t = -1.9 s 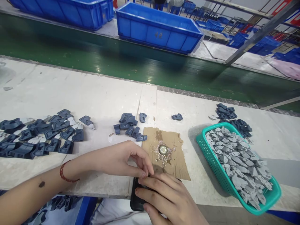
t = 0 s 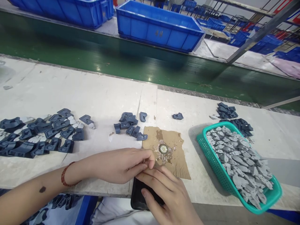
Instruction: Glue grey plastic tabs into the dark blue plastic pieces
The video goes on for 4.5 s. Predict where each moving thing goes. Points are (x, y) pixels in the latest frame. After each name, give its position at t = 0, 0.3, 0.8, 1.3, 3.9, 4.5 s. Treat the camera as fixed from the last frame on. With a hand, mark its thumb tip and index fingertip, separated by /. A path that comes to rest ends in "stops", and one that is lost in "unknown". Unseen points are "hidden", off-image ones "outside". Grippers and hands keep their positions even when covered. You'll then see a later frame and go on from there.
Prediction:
left hand: (151, 166)/(148, 172) (155, 159)/(155, 165) (156, 172)/(163, 170) (155, 174)/(162, 174) (160, 166)/(133, 177) (159, 166)/(138, 176)
right hand: (146, 186)/(135, 176) (151, 183)/(140, 174) (157, 186)/(143, 175) (158, 187)/(143, 179) unknown

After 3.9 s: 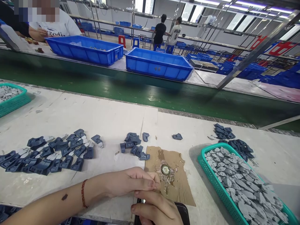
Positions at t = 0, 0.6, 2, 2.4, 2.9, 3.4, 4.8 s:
left hand: (160, 182)/(138, 195) (160, 182)/(142, 194) (153, 189)/(144, 191) (154, 181)/(147, 188) (161, 178)/(144, 190) (162, 188)/(143, 200) (152, 173)/(145, 184)

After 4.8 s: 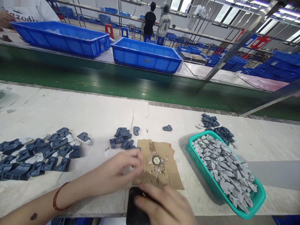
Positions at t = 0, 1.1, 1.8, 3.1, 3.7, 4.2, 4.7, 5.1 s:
dark blue plastic piece: hidden (143, 158) (150, 167) (149, 166) (149, 166) (143, 164) (147, 166) (145, 166)
grey plastic tab: hidden (203, 164) (169, 160) (157, 153) (155, 153) (164, 158) (166, 159) (163, 161)
left hand: (141, 165)/(134, 176) (146, 164)/(147, 155) (152, 178)/(155, 166) (152, 174)/(154, 164) (153, 178)/(155, 166) (150, 172)/(154, 166) (150, 172)/(146, 166) (149, 170)/(141, 166)
right hand: (161, 198)/(147, 194) (205, 164)/(200, 155) (168, 159)/(169, 158) (159, 154)/(171, 168) (159, 155)/(169, 167) (163, 151)/(170, 164) (166, 150)/(173, 163) (161, 150)/(171, 166)

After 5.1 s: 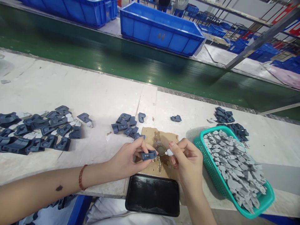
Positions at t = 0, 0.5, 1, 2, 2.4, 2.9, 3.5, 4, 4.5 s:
dark blue plastic piece: (149, 155) (148, 153) (147, 153) (145, 154) (145, 154) (133, 132) (103, 112) (89, 102) (89, 102)
grey plastic tab: (169, 152) (158, 151) (156, 151) (153, 150) (151, 151) (144, 128) (113, 111) (97, 103) (97, 103)
left hand: (153, 160)/(144, 155) (153, 159)/(143, 155) (152, 159)/(144, 155) (152, 156)/(153, 159) (151, 157)/(152, 160) (140, 134)/(143, 131) (106, 109)/(106, 106) (115, 136)/(115, 129) (117, 124)/(117, 126)
right hand: (169, 141)/(177, 158) (159, 139)/(168, 157) (156, 139)/(165, 158) (152, 138)/(162, 156) (151, 139)/(160, 158) (193, 139)/(184, 142) (208, 146)/(205, 143) (207, 144)/(200, 140) (208, 144)/(204, 138)

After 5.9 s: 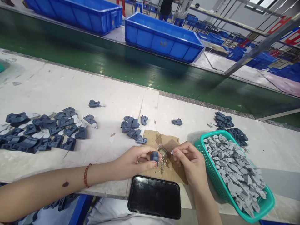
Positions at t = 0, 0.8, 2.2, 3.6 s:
grey plastic tab: (172, 152) (160, 146) (167, 152) (159, 157)
left hand: (158, 165)/(162, 162) (158, 161)/(159, 164) (157, 163)/(153, 166) (156, 160)/(154, 166)
right hand: (173, 148)/(176, 153) (162, 148)/(168, 160) (166, 144)/(174, 159) (158, 148)/(165, 165)

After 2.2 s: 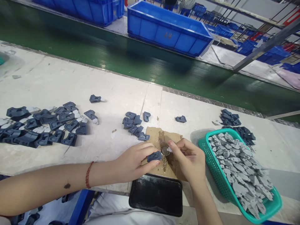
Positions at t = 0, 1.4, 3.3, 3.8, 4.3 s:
dark blue plastic piece: (154, 157) (152, 156) hidden (86, 97) (86, 97)
grey plastic tab: (169, 149) (161, 154) hidden (95, 98) (95, 98)
dark blue plastic piece: (144, 137) (144, 137) (144, 137) (144, 137) (145, 129)
left hand: (159, 161)/(155, 163) (158, 158)/(156, 163) (108, 100)/(108, 94) (145, 140)/(149, 120) (143, 132)/(145, 122)
right hand: (169, 141)/(177, 156) (160, 145)/(167, 162) unknown

